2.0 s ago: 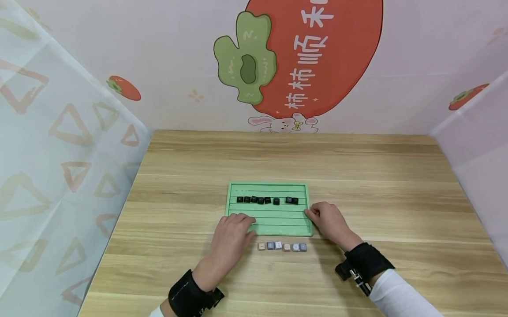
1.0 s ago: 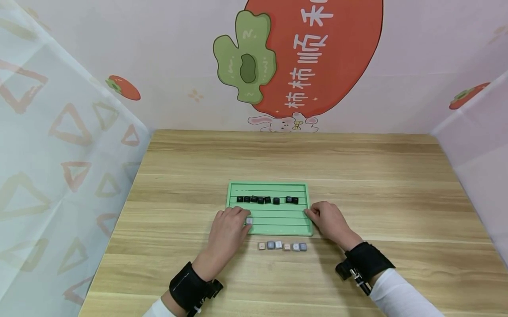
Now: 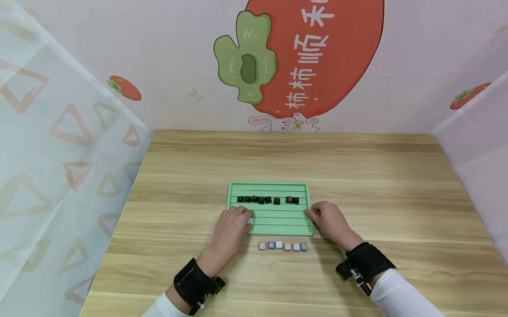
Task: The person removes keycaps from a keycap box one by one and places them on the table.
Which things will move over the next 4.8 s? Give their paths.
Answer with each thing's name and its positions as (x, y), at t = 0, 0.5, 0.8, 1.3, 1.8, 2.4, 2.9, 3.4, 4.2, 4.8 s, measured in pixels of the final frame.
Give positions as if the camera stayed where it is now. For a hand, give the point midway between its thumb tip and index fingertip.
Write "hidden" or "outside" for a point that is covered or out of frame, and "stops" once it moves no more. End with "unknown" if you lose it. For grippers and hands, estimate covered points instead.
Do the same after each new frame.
pale lavender keycap: (251, 220) (251, 220) (251, 220) (250, 220) (250, 221) (250, 223) (250, 227) (250, 230) (251, 235) (252, 241)
left hand: (249, 221) (249, 222) (248, 222) (248, 221) (248, 222) (248, 225) (248, 230) (248, 232) (250, 236) (251, 244)

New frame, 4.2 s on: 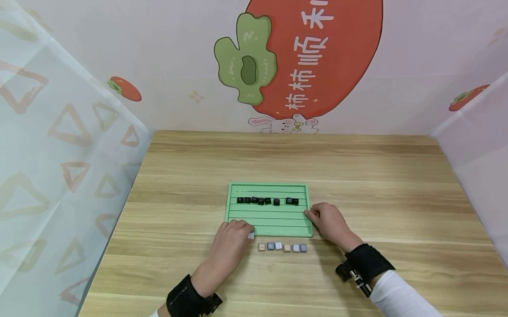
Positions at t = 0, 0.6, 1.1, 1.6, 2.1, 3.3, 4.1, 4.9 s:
left hand: (250, 237) (251, 244) (251, 247) (251, 248) (253, 242) (278, 222) (287, 208) (297, 206)

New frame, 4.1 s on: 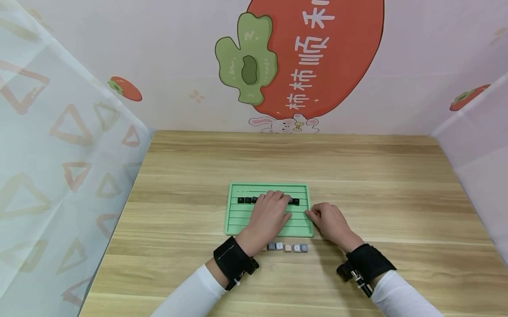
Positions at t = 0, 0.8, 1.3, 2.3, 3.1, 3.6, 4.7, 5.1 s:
black keycap: (296, 202) hidden hidden hidden (299, 208) (296, 212) (296, 223) (297, 229)
left hand: (288, 208) (298, 206) (298, 204) (296, 203) (297, 209) (294, 214) (293, 225) (295, 231)

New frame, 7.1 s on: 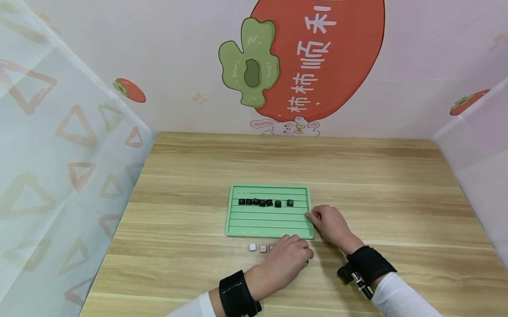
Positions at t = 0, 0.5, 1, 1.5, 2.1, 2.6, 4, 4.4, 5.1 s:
left hand: (306, 262) (305, 263) (303, 263) (303, 260) (300, 246) (296, 233) (291, 215) (290, 209) (290, 205)

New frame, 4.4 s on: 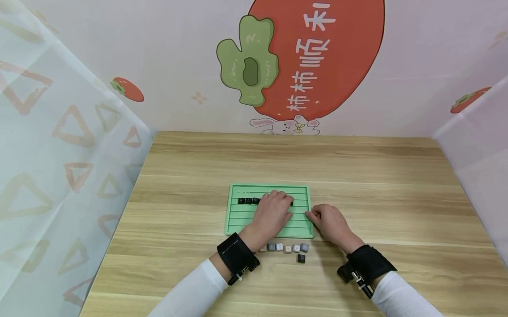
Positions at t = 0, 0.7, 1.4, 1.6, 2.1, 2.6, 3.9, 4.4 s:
black keycap: (291, 203) hidden hidden hidden (293, 204) (292, 210) (290, 221) (291, 226)
left hand: (290, 209) (290, 204) (286, 202) (286, 203) (289, 207) (288, 213) (286, 225) (287, 230)

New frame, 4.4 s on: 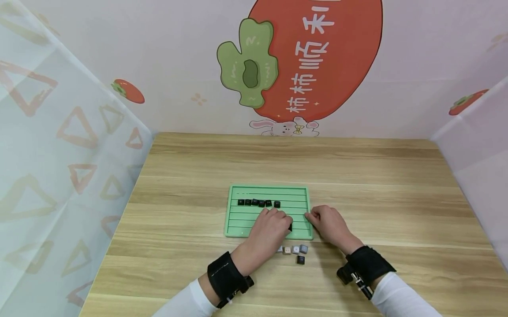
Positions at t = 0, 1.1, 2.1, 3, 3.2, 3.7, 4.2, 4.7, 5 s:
black keycap: (291, 227) (291, 243) (295, 258) hidden hidden hidden (293, 261) stops
left hand: (287, 231) (288, 247) (289, 260) unknown

